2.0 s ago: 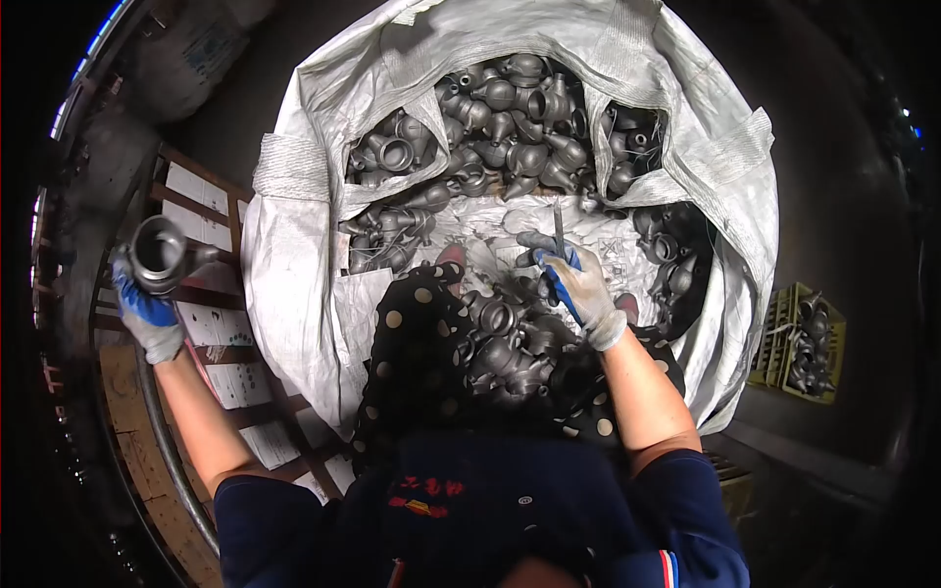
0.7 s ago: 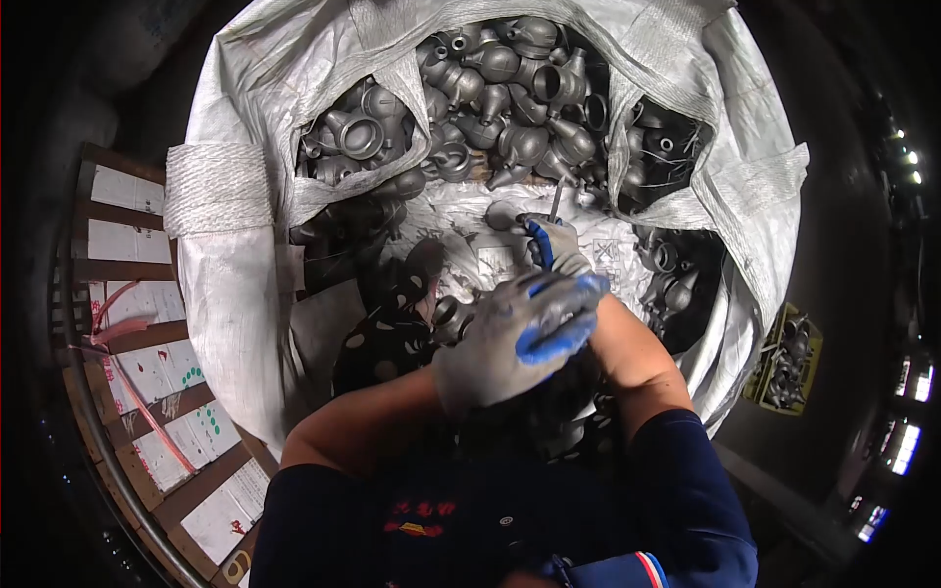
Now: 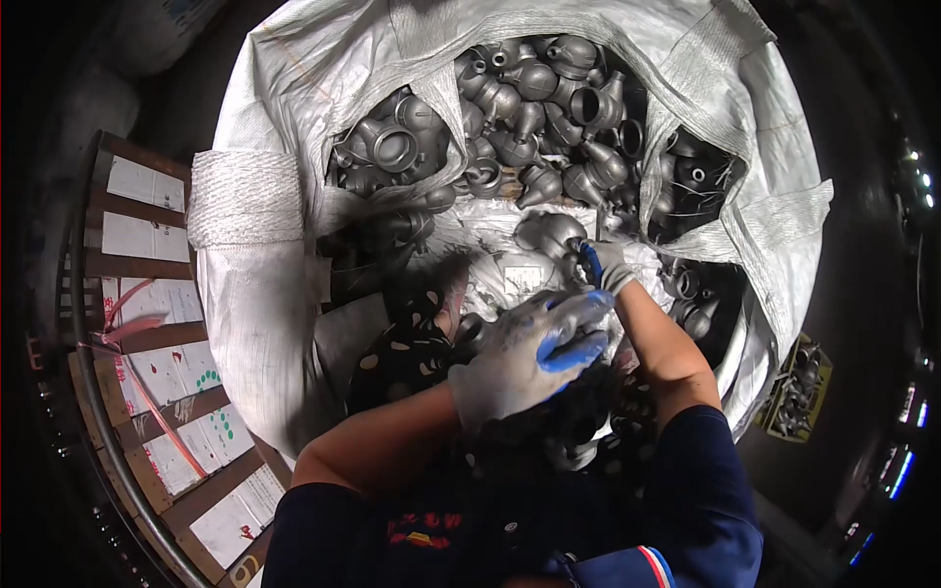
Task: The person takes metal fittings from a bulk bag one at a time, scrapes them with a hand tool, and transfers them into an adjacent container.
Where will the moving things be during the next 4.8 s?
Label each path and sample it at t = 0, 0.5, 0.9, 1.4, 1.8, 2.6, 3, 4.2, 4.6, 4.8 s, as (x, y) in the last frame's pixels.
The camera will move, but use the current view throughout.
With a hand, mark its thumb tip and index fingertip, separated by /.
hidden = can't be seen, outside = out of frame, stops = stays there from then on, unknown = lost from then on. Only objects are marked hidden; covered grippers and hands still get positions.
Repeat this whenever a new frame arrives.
flat metal scraping tool: (598, 231) (726, 264) (720, 327) (678, 324) (700, 332) (721, 333) (717, 325) (724, 318) (719, 322) (715, 318)
gray cast metal fitting: (550, 235) (644, 367) (638, 296) (641, 285) (632, 280) (638, 273) (641, 267) (638, 290) stops
left hand: (593, 346)/(599, 305) (634, 303)/(671, 315) (610, 249)/(659, 243) (616, 224)/(658, 219) (605, 219)/(641, 197) (595, 228)/(611, 210) (597, 222)/(610, 206) (601, 252)/(608, 235) (607, 293)/(621, 242) (603, 299)/(616, 238)
right hand: (570, 248)/(569, 248) (686, 332)/(673, 310) (691, 333)/(681, 311) (645, 352)/(633, 341) (656, 346)/(658, 319) (689, 334)/(683, 325) (693, 323)/(681, 328) (698, 322)/(686, 315) (698, 328)/(680, 315) (696, 319)/(674, 313)

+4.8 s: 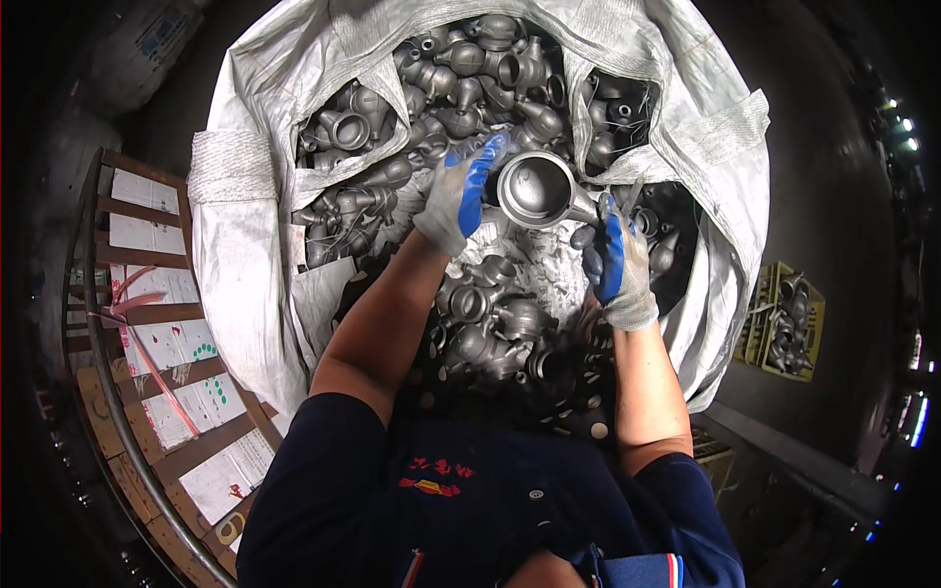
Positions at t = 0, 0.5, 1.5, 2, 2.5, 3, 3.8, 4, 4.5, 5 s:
flat metal scraping tool: (629, 204) (626, 204) (566, 221) (545, 212) (552, 155) (546, 175) (576, 236) (574, 204) (587, 220) (594, 214)
gray cast metal fitting: (537, 188) (545, 180) (82, 379) hidden hidden hidden hidden hidden hidden hidden
gray cast metal fitting: hidden hidden (528, 144) (528, 144) (528, 144) (505, 188) (478, 179) (482, 169) (510, 200) (500, 192)
left hand: (513, 201)/(505, 142) (511, 181)/(502, 148) (74, 392)/(73, 387) (468, 230)/(475, 180) (490, 280)/(508, 234) (490, 253)/(500, 211) (434, 143)/(472, 138) (442, 133)/(476, 127) (482, 146)/(504, 123) (466, 144)/(489, 118)
right hand: (608, 206)/(589, 208) (611, 207)/(594, 198) (547, 254)/(527, 250) (530, 244)/(522, 242) (543, 164)/(552, 161) (523, 194)/(523, 201) (529, 249)/(531, 215) (544, 240)/(529, 224) (541, 249)/(541, 222) (553, 238)/(551, 215)

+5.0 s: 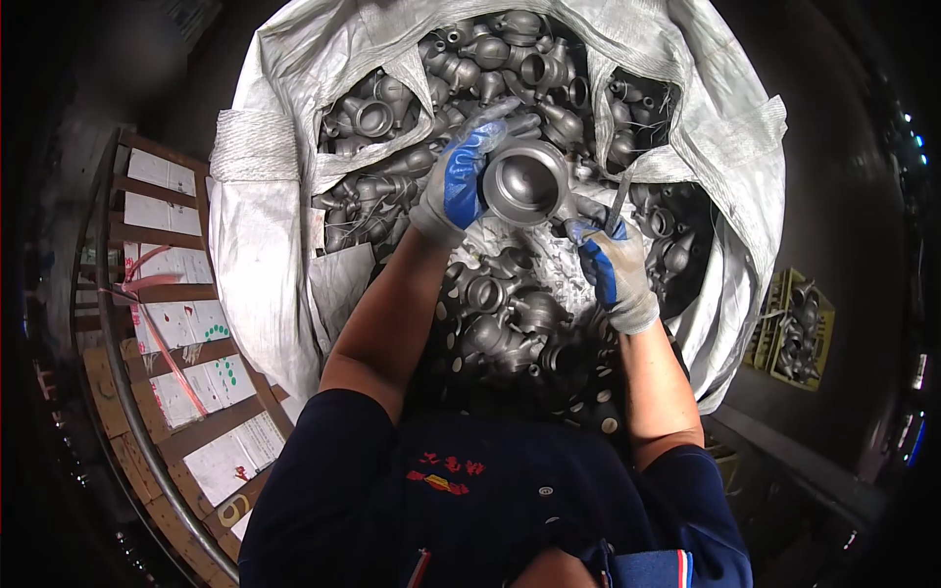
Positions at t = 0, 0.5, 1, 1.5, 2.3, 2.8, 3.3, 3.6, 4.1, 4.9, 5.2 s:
flat metal scraping tool: (616, 207) (634, 207) (639, 203) (650, 181) (614, 202) (623, 193) (599, 208) (581, 247) hidden hidden hidden
gray cast metal fitting: (526, 181) (544, 168) (558, 167) (531, 180) (530, 183) (529, 187) (533, 192) (521, 262) (525, 338) stops
gray cast metal fitting: (565, 125) (565, 125) (565, 125) (565, 125) (565, 125) (565, 125) (565, 125) (565, 125) (565, 125) (545, 117) (545, 121)
left hand: (496, 131)/(518, 109) (503, 150)/(514, 130) (525, 164)/(524, 121) (520, 157)/(520, 130) (542, 177)/(541, 156) (503, 160)/(515, 141) (504, 189)/(508, 150) (498, 162)/(501, 145) (545, 246)/(544, 208) (508, 282)/(533, 242) (493, 290)/(509, 265)
right hand: (576, 229)/(574, 207) (594, 215)/(589, 187) (616, 214)/(608, 210) (625, 189)/(605, 191) (569, 202)/(569, 178) (604, 211)/(591, 203) (580, 233)/(570, 230) (561, 275)/(556, 275) (551, 301)/(545, 299) (538, 113)/(544, 100) (543, 116)/(552, 100)

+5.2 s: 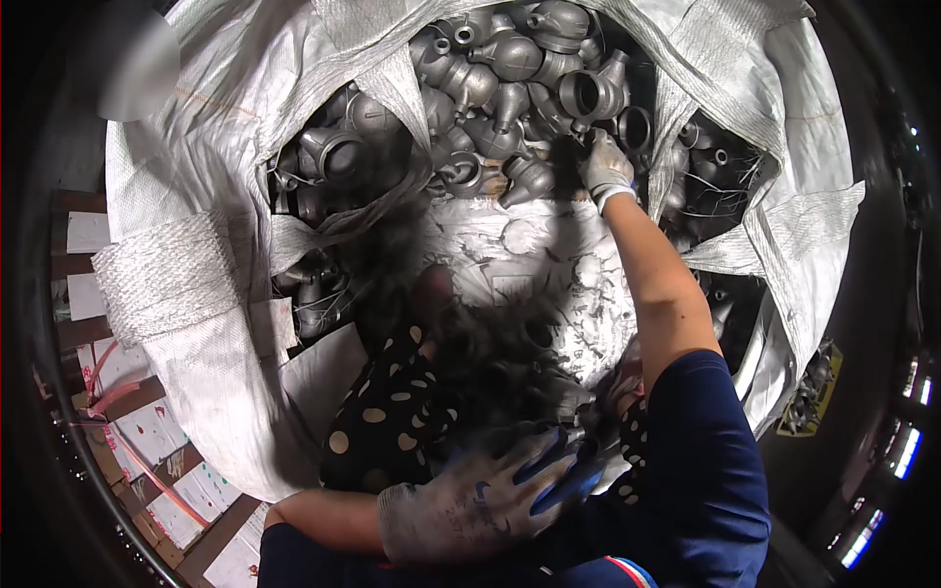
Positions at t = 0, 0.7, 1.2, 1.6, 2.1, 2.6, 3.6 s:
flat metal scraping tool: hidden (718, 280) (747, 428) (755, 385) (758, 381) (756, 379) (752, 389)
gray cast metal fitting: (579, 154) (584, 364) (615, 477) (658, 439) (677, 417) (669, 433) (663, 429)
left hand: (531, 514)/(556, 496) (514, 399)/(536, 353) (566, 375)/(598, 330) (606, 387)/(633, 323) (611, 387)/(627, 330) (605, 374)/(623, 339) (585, 336)/(584, 313)
right hand: (582, 154)/(594, 130) (647, 324)/(648, 308) (681, 448)/(701, 399) (708, 397)/(711, 371) (717, 389)/(713, 385) (721, 384)/(715, 397) (728, 396)/(705, 400)

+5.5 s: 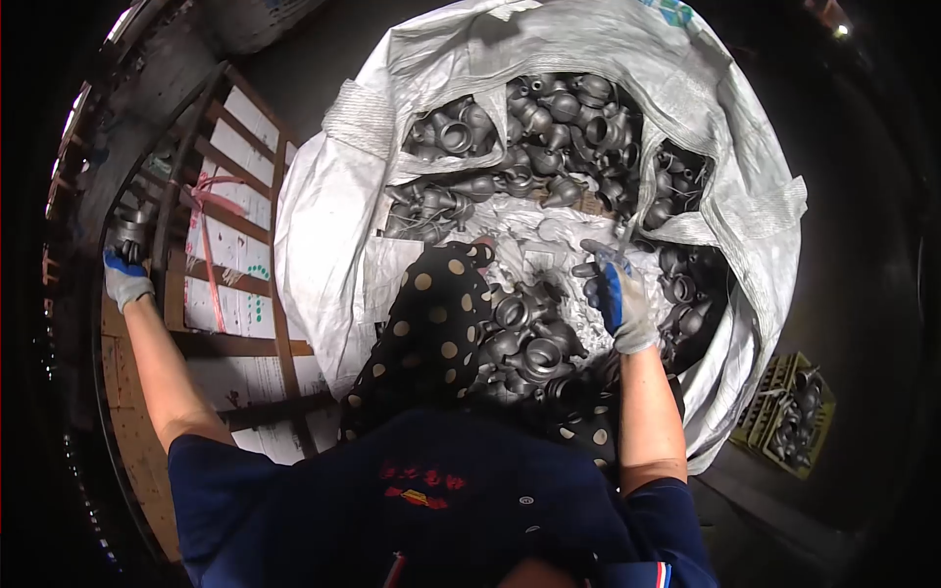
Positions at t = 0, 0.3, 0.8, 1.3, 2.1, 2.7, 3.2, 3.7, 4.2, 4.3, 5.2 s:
flat metal scraping tool: (625, 240) (604, 234) hidden hidden (605, 231) (594, 221) (600, 192) (644, 234) (679, 225) (678, 225) (670, 231)
gray cast metal fitting: (563, 191) (563, 191) (563, 191) (562, 186) (545, 178) (567, 198) (539, 141) (575, 157) (616, 151) (615, 150) (610, 156)
left hand: (108, 246)/(117, 234) (352, 138)/(360, 121) (533, 285)/(551, 251) (511, 246)/(534, 225) (517, 192)/(534, 191) (524, 226)/(541, 208) (517, 171)/(510, 147) (559, 163)/(574, 149) (574, 160)/(589, 157) (570, 163)/(583, 160) (576, 157)/(586, 145)
right hand: (603, 255)/(587, 248) (588, 250)/(574, 250) (558, 231)/(560, 234) (548, 208)/(550, 209) (592, 248)/(593, 255) (581, 234)/(585, 240) (580, 206)/(578, 203) (611, 243)/(621, 223) (648, 226)/(647, 215) (648, 228)/(646, 224) (654, 232)/(639, 238)

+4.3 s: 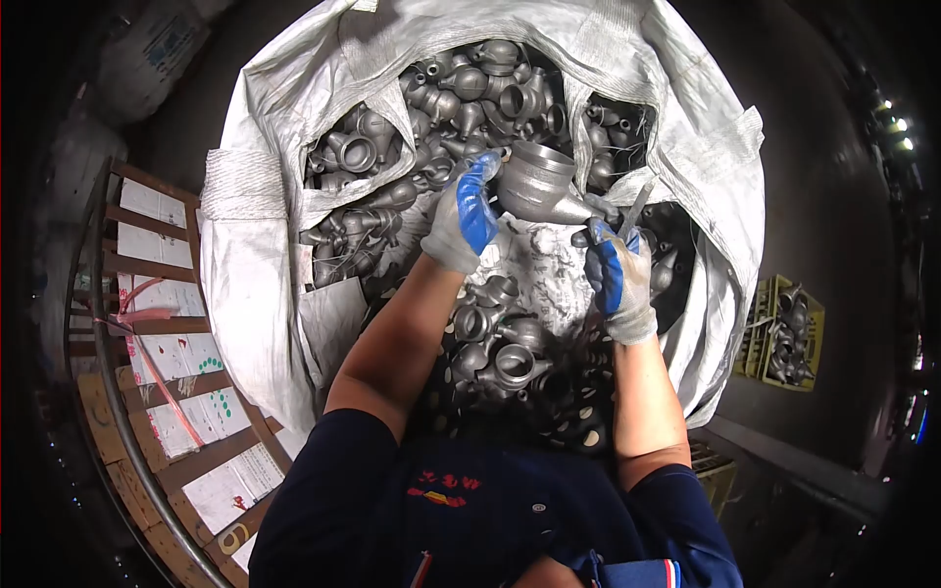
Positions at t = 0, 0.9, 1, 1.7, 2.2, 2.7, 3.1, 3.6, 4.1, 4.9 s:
flat metal scraping tool: (634, 213) (624, 217) (626, 216) (644, 217) (648, 216) (631, 217) (619, 221) (568, 225) (548, 239) (600, 220)
gray cast metal fitting: (538, 182) (532, 200) (535, 201) (551, 223) (566, 224) (554, 221) (542, 233) (493, 288) (299, 292) (552, 307)
left hand: (486, 163)/(501, 152) (491, 161)/(500, 140) (494, 164)/(503, 143) (498, 179)/(509, 180) (527, 221)/(519, 172) (509, 182)/(509, 187) (499, 178)/(502, 179) (478, 224)/(470, 201) (259, 280)/(268, 256) (502, 222)/(509, 203)
right hand: (597, 225)/(593, 219) (605, 222)/(588, 232) (607, 225)/(589, 233) (611, 228)/(601, 209) (624, 224)/(612, 229) (618, 231)/(602, 222) (608, 231)/(585, 242) (561, 254)/(546, 262) (531, 266)/(515, 273) (580, 247)/(572, 256)

